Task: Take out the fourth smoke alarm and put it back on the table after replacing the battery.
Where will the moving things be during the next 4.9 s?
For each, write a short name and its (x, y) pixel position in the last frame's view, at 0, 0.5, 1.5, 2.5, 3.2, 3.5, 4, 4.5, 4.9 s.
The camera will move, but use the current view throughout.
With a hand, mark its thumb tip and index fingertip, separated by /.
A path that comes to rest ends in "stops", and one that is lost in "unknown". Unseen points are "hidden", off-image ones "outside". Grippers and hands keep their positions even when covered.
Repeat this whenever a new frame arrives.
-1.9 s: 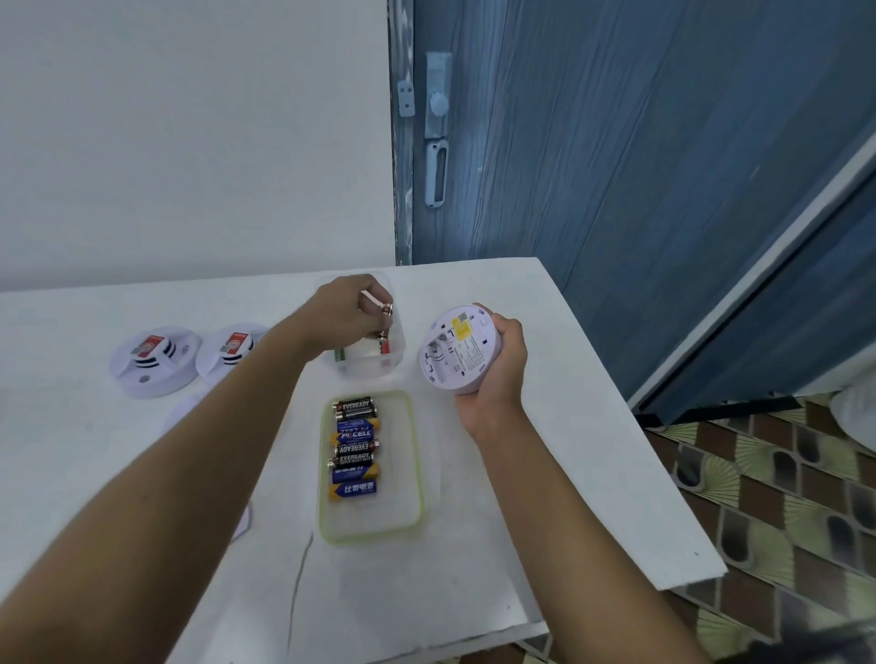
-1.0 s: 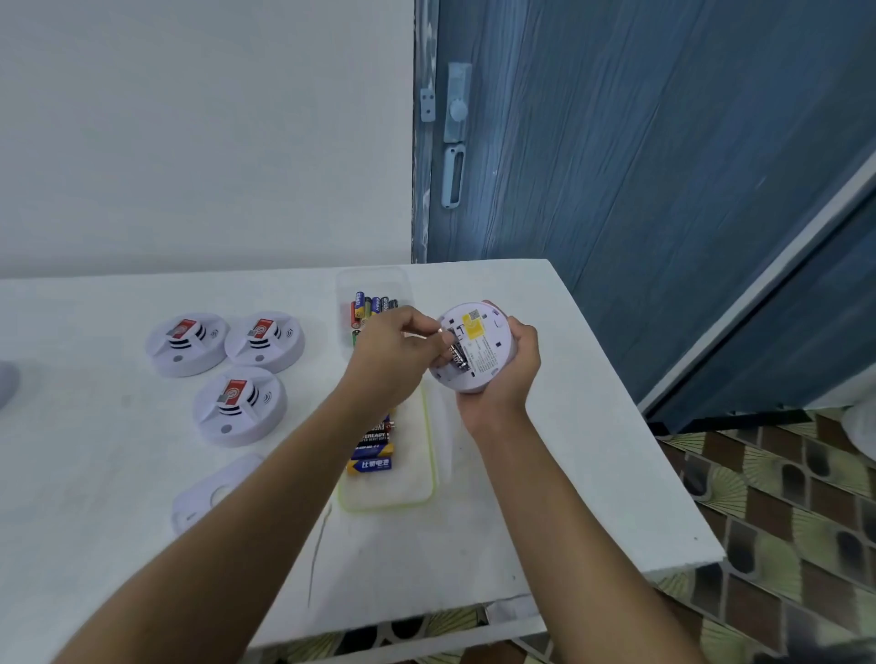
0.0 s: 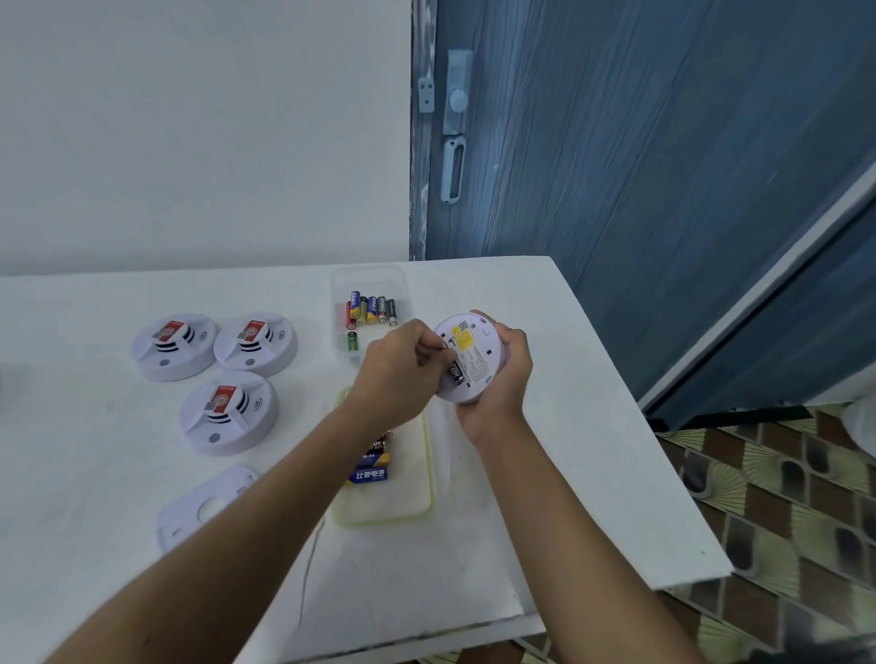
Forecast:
round white smoke alarm: (467, 356) (467, 359) (471, 333) (460, 338) (425, 351) (409, 359) (375, 384) (331, 405) (311, 416)
black AA battery: (454, 368) (455, 371) (460, 340) (448, 344) (408, 356) (392, 368) (359, 396) (316, 414) (298, 425)
black AA battery: (391, 311) (391, 311) hidden (410, 302) (395, 362) (380, 374) (348, 402) (302, 424) (284, 436)
left hand: (449, 347)/(441, 351) (449, 354)/(442, 362) (382, 306)/(396, 297) (394, 292)/(414, 299) (401, 393)/(391, 373) (391, 400)/(366, 401) (323, 433)/(318, 433) (243, 536)/(236, 481) (236, 515)/(228, 453)
right hand: (486, 327)/(464, 318) (483, 328)/(462, 322) (495, 303)/(474, 296) (488, 310)/(466, 303) (448, 319)/(422, 312) (437, 324)/(409, 316) (403, 349)/(369, 342) (358, 365)/(325, 359) (337, 372)/(306, 369)

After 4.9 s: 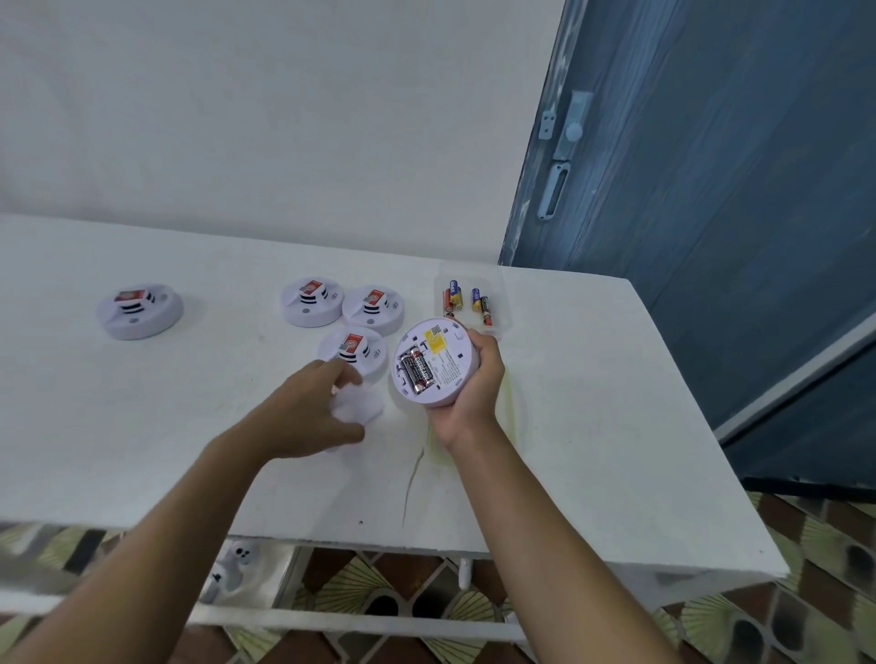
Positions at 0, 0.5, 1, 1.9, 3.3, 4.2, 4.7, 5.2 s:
round white smoke alarm: (434, 361) (434, 359) (437, 356) (440, 352) (452, 359) (497, 336) (509, 335) (511, 337)
white mounting plate: (353, 405) (406, 357) (419, 353) (428, 347) (449, 353) hidden hidden hidden
left hand: (363, 429)/(361, 382) (422, 372)/(405, 319) (436, 374)/(412, 317) (440, 367)/(423, 320) (455, 382)/(438, 325) (476, 315)/(483, 310) (513, 344)/(498, 312) (511, 365)/(504, 305)
right hand: (460, 330)/(436, 324) (453, 326)/(425, 319) (457, 324)/(430, 315) (461, 319)/(434, 310) (470, 325)/(433, 326) (540, 317)/(502, 315) (536, 321)/(524, 325) (545, 325)/(523, 322)

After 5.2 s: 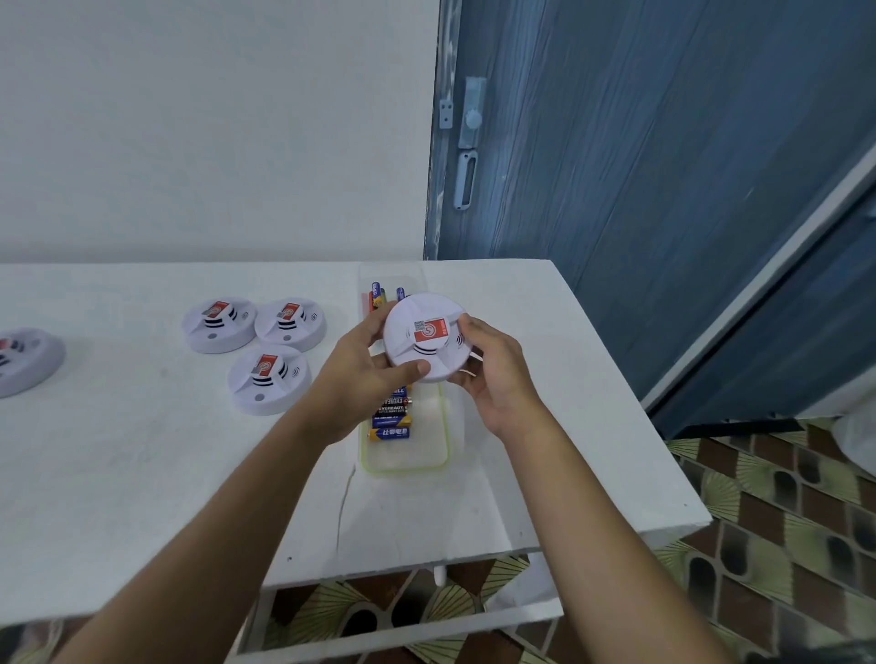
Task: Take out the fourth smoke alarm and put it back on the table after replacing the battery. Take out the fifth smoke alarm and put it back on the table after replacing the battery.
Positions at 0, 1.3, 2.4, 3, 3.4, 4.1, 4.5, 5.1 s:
round white smoke alarm: (427, 337) (422, 340) (165, 357) (185, 371) (175, 375) stops
left hand: (428, 366)/(415, 304) (423, 367)/(409, 303) (172, 341)/(165, 336) (184, 353)/(168, 372) (145, 355)/(133, 354) (38, 387)/outside (21, 368)/outside outside/(3, 332)
right hand: (460, 320)/(438, 319) (456, 322)/(437, 302) (194, 323)/(191, 350) (216, 353)/(227, 360) (175, 352)/(177, 325) (48, 406)/(85, 358) (45, 407)/(83, 358) (62, 314)/(65, 323)

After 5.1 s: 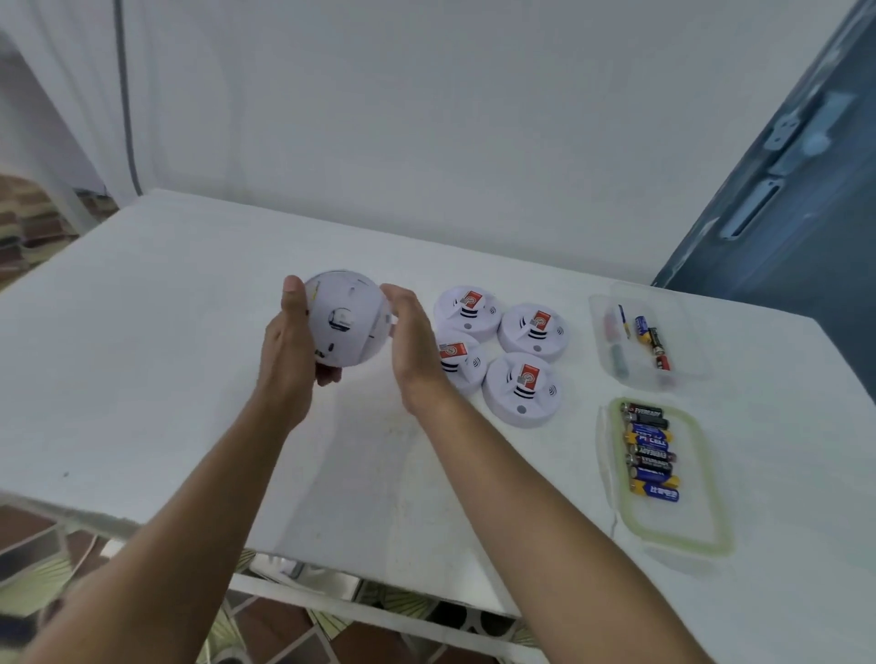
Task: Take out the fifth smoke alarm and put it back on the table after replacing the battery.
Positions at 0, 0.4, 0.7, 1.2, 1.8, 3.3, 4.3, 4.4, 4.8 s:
round white smoke alarm: (345, 318) (442, 328) (482, 324) (517, 345) (575, 374) (591, 403) (629, 396) (640, 397) (669, 413)
white mounting plate: (339, 319) (438, 327) (480, 322) (519, 344) (605, 382) (454, 445) (436, 458) stops
black Eveready battery: hidden hidden hidden hidden hidden (618, 441) (657, 422) (669, 423) (702, 444)
black Eveready battery: hidden hidden hidden hidden hidden (588, 415) (620, 402) (631, 403) (659, 421)
left hand: (287, 275)/(352, 299) (399, 288)/(400, 324) (486, 341)/(456, 300) (536, 367)/(511, 304) (616, 395)/(581, 342) (468, 427)/(437, 433) (631, 419)/(618, 383) (640, 418)/(628, 383) (681, 447)/(646, 397)
right hand: (388, 290)/(371, 293) (477, 296)/(432, 298) (515, 290)/(473, 294) (546, 298)/(491, 307) (610, 331)/(557, 331) (628, 363)/(576, 365) (666, 360)/(624, 361) (676, 362)/(635, 364) (709, 374)/(662, 378)

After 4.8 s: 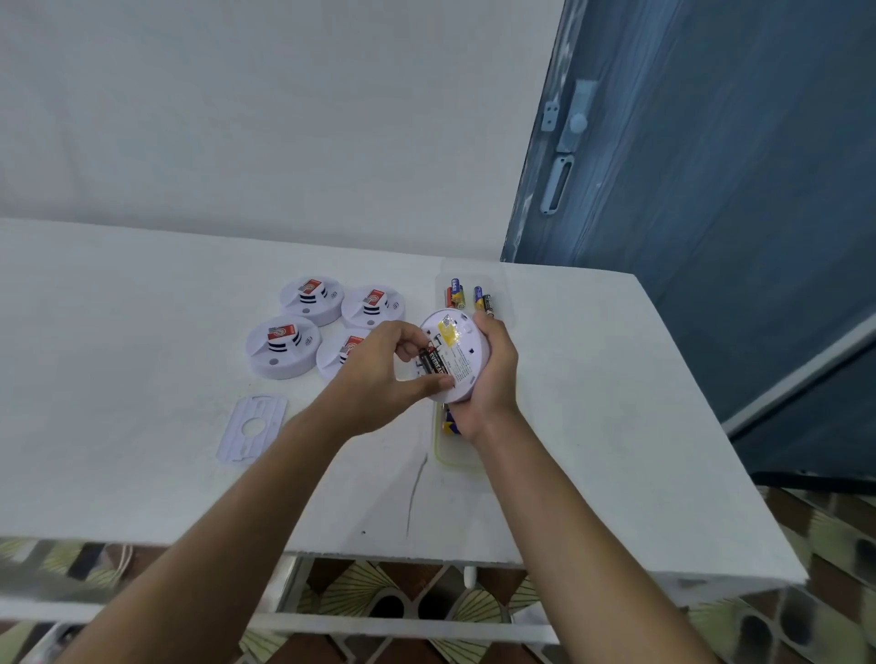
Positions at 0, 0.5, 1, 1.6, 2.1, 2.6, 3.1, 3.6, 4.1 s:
round white smoke alarm: (452, 355) (480, 354) (538, 368) (548, 372) (531, 374) (516, 379) (525, 375) (539, 377) (551, 376)
black Eveready battery: (428, 364) (456, 357) (462, 398) (468, 439) stops
black Eveready battery: (438, 361) (463, 355) (517, 375) (526, 379) (510, 380) (502, 394) (506, 391) (483, 399) (467, 449)
left hand: (450, 379)/(426, 342) (469, 367)/(444, 344) (458, 408)/(475, 387) (461, 450)/(467, 432) (507, 395)/(502, 362) (510, 408)/(485, 404) (506, 398)/(503, 391) (478, 412)/(488, 390) (461, 457)/(475, 437)
right hand: (470, 315)/(437, 324) (502, 319)/(466, 318) (565, 335)/(546, 341) (578, 342)/(555, 346) (555, 341)/(533, 348) (532, 342)/(505, 349) (545, 341)/(526, 353) (562, 345)/(546, 353) (577, 345)/(556, 349)

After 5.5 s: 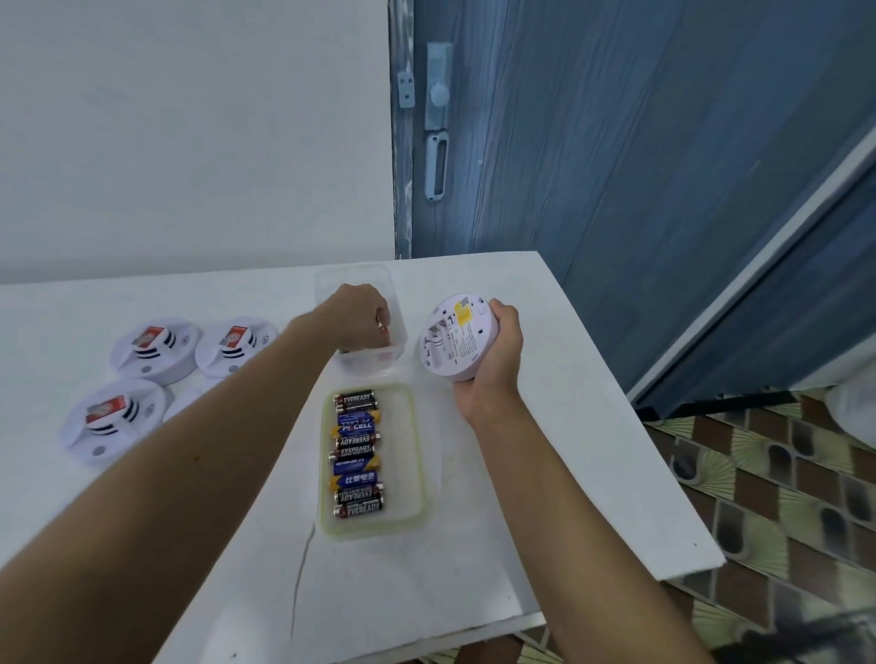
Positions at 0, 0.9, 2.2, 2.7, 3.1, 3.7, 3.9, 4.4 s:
round white smoke alarm: (457, 335) (458, 344) (427, 362) (441, 342) stops
red AA battery: (382, 330) (391, 320) (410, 380) (428, 348) (434, 335) (434, 333) (434, 334) (431, 340)
red AA battery: (325, 325) (325, 325) (325, 325) hidden hidden hidden hidden (353, 293)
left hand: (385, 337)/(383, 328) (390, 312)/(374, 308) (390, 366)/(409, 359) (348, 318)/(368, 322) (319, 317)/(318, 317) (353, 330)/(326, 317) (339, 334)/(325, 324) (347, 292)/(341, 297)
right hand: (484, 303)/(459, 307) (492, 315)/(457, 308) (455, 329)/(419, 331) (469, 310)/(445, 318) (469, 297)/(445, 304) stops

